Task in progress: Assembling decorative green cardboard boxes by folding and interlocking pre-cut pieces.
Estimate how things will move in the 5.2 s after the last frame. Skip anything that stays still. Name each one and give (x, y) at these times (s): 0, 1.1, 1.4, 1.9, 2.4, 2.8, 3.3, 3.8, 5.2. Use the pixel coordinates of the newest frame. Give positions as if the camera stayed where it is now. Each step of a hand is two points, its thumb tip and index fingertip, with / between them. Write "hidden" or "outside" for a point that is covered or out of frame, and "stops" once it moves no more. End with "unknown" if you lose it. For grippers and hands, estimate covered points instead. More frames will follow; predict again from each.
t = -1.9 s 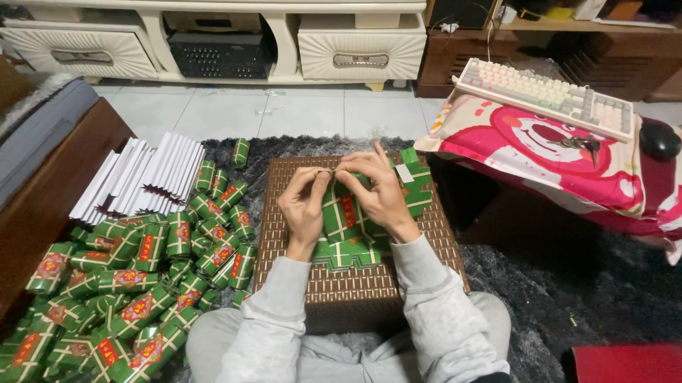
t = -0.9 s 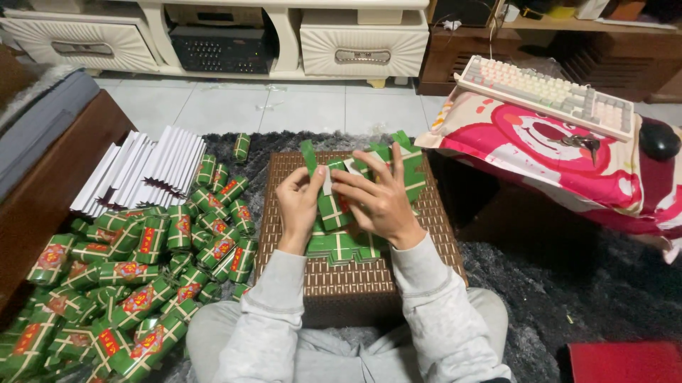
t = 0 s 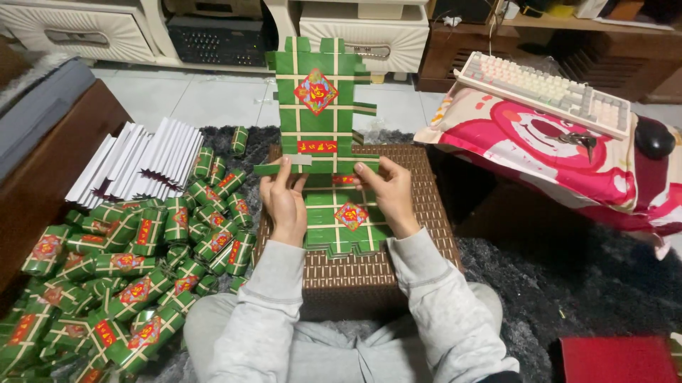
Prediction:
green patterned cardboard box piece: (315, 106) (312, 162) (316, 160) (308, 159) (310, 140) (330, 120) (330, 119) (333, 155) (306, 103)
left hand: (285, 159)/(282, 160) (335, 173)/(343, 177) (338, 176)/(343, 179) (339, 173)/(346, 174) (346, 180)/(346, 177) (340, 174)/(344, 171) (340, 180)/(340, 166) (331, 175)/(331, 164) (286, 163)/(282, 167)
right hand: (358, 168)/(361, 166) (349, 183)/(340, 171) (346, 184)/(340, 175) (356, 183)/(345, 169) (371, 162)/(366, 159) (355, 176)/(356, 170) (366, 169)/(365, 167) stops

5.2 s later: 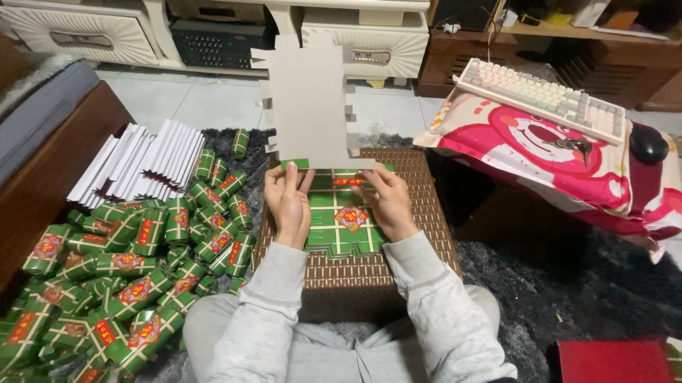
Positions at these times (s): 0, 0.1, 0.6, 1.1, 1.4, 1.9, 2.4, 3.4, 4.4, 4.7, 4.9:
green patterned cardboard box piece: (309, 106) (314, 110) (318, 107) (347, 112) (351, 113) (304, 127) (343, 161) (344, 168) (351, 183) stops
left hand: (288, 165)/(284, 169) (292, 165)/(288, 170) (302, 166)/(295, 170) (322, 171)/(310, 173) (336, 177)/(340, 180) (280, 172)/(275, 160) (292, 173)/(293, 168) (296, 166)/(292, 154) (306, 168)/(305, 157) (309, 170)/(310, 158) (310, 168)/(312, 161)
right hand: (368, 172)/(362, 167) (367, 171)/(359, 167) (396, 158)/(360, 165) (372, 169)/(361, 172) (372, 167)/(364, 174) (383, 165)/(377, 154) (409, 150)/(386, 147) (389, 163)/(388, 165) (409, 150)/(385, 164) (398, 159)/(395, 167) (397, 158)/(395, 167)

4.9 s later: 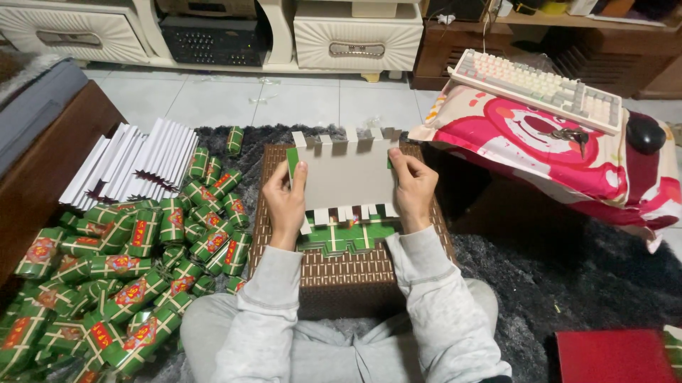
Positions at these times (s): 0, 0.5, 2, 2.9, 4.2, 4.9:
green patterned cardboard box piece: (346, 177) (333, 170) (346, 158) (326, 175) (336, 179) (343, 169)
left hand: (304, 164)/(305, 156) (279, 172)/(286, 156) (323, 178)/(313, 166) (329, 186)/(316, 175) (332, 183)/(323, 166) (334, 184)/(331, 172)
right hand: (392, 151)/(390, 160) (383, 155)/(376, 149) (389, 156)/(379, 142) (348, 201)/(353, 160) (346, 196)/(349, 158) (341, 186)/(351, 154)

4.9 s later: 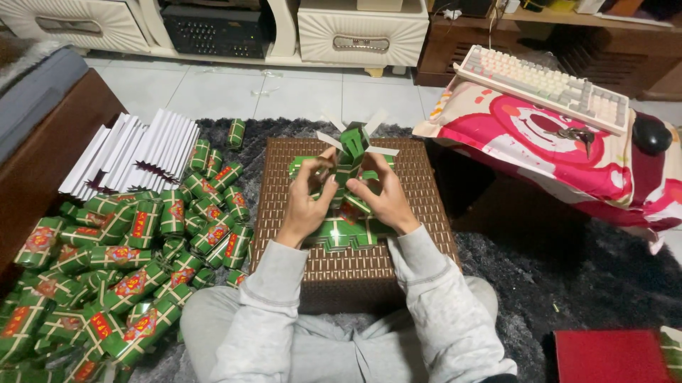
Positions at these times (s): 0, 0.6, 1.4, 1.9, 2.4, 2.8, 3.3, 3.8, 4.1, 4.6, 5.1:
green patterned cardboard box piece: (348, 165) (353, 169) (354, 171) (354, 168) (351, 167) (344, 165) (343, 165) (341, 167) (343, 168) (345, 162) (309, 152)
left hand: (340, 180)/(336, 168) (346, 185)/(332, 171) (349, 187)/(335, 170) (351, 187)/(347, 167) (349, 198)/(349, 159) (347, 196)/(342, 154) (352, 195)/(340, 154) (354, 199)/(337, 155) (354, 197)/(335, 157) (353, 193)/(342, 154) (301, 156)/(287, 147)
right hand: (347, 181)/(356, 149) (358, 180)/(364, 154) (356, 179)/(360, 156) (357, 176)/(360, 155) (358, 173)/(372, 147) (348, 185)/(359, 151) (349, 183)/(363, 147) (353, 175)/(358, 157) (352, 178)/(363, 153) (349, 175)/(373, 144) (374, 160)/(369, 151)

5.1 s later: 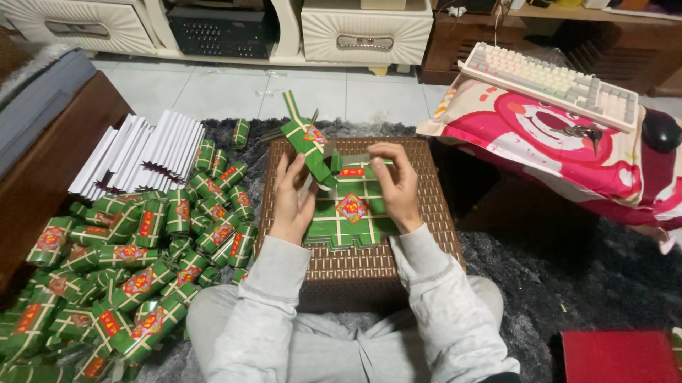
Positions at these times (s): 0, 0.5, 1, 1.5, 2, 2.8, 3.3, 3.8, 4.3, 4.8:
green patterned cardboard box piece: (311, 151) (317, 155) (320, 157) (318, 153) (318, 153) (317, 150) (320, 150) stops
left hand: (302, 155)/(289, 147) (299, 155)/(306, 149) (311, 155)/(309, 141) (309, 157)/(297, 143) (309, 158)/(295, 143) (311, 159)/(291, 145) (316, 161)/(290, 150) (326, 158)/(292, 149) (327, 158)/(292, 148) (330, 165)/(288, 151)
right hand: (375, 158)/(370, 149) (351, 175)/(352, 157) (342, 186)/(336, 173) (343, 190)/(347, 185) (341, 182)/(347, 177) (341, 181)/(348, 177) (347, 176)/(355, 174) (357, 178)/(368, 169) (357, 176)/(361, 163) (359, 176)/(367, 158)

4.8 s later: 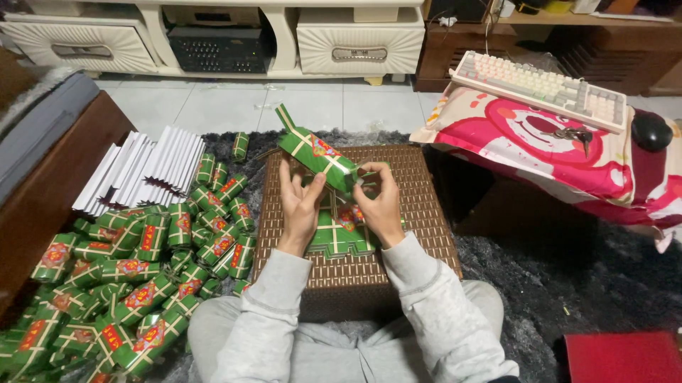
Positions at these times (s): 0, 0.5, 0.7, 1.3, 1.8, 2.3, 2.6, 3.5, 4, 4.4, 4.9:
green patterned cardboard box piece: (320, 159) (317, 156) (316, 156) (317, 158) (322, 160) (321, 162) (318, 162) (328, 169) (330, 170) (331, 168) (338, 177)
left hand: (325, 176)/(285, 163) (335, 186)/(290, 160) (329, 185)/(287, 165) (329, 177)/(287, 156) (337, 183)/(300, 159) (321, 177)/(299, 161) (318, 176)/(302, 163) (340, 181)/(313, 159) (344, 185)/(325, 174) (341, 184)/(324, 175) (347, 188)/(326, 157)
right hand: (354, 186)/(362, 168) (336, 190)/(344, 181) (333, 192)/(340, 185) (338, 188)/(340, 187) (334, 189)/(340, 186) (331, 194)/(337, 192) (328, 196)/(333, 194) (340, 194)/(344, 167) (338, 196)/(346, 167) (340, 195)/(349, 167) (348, 195)/(356, 164)

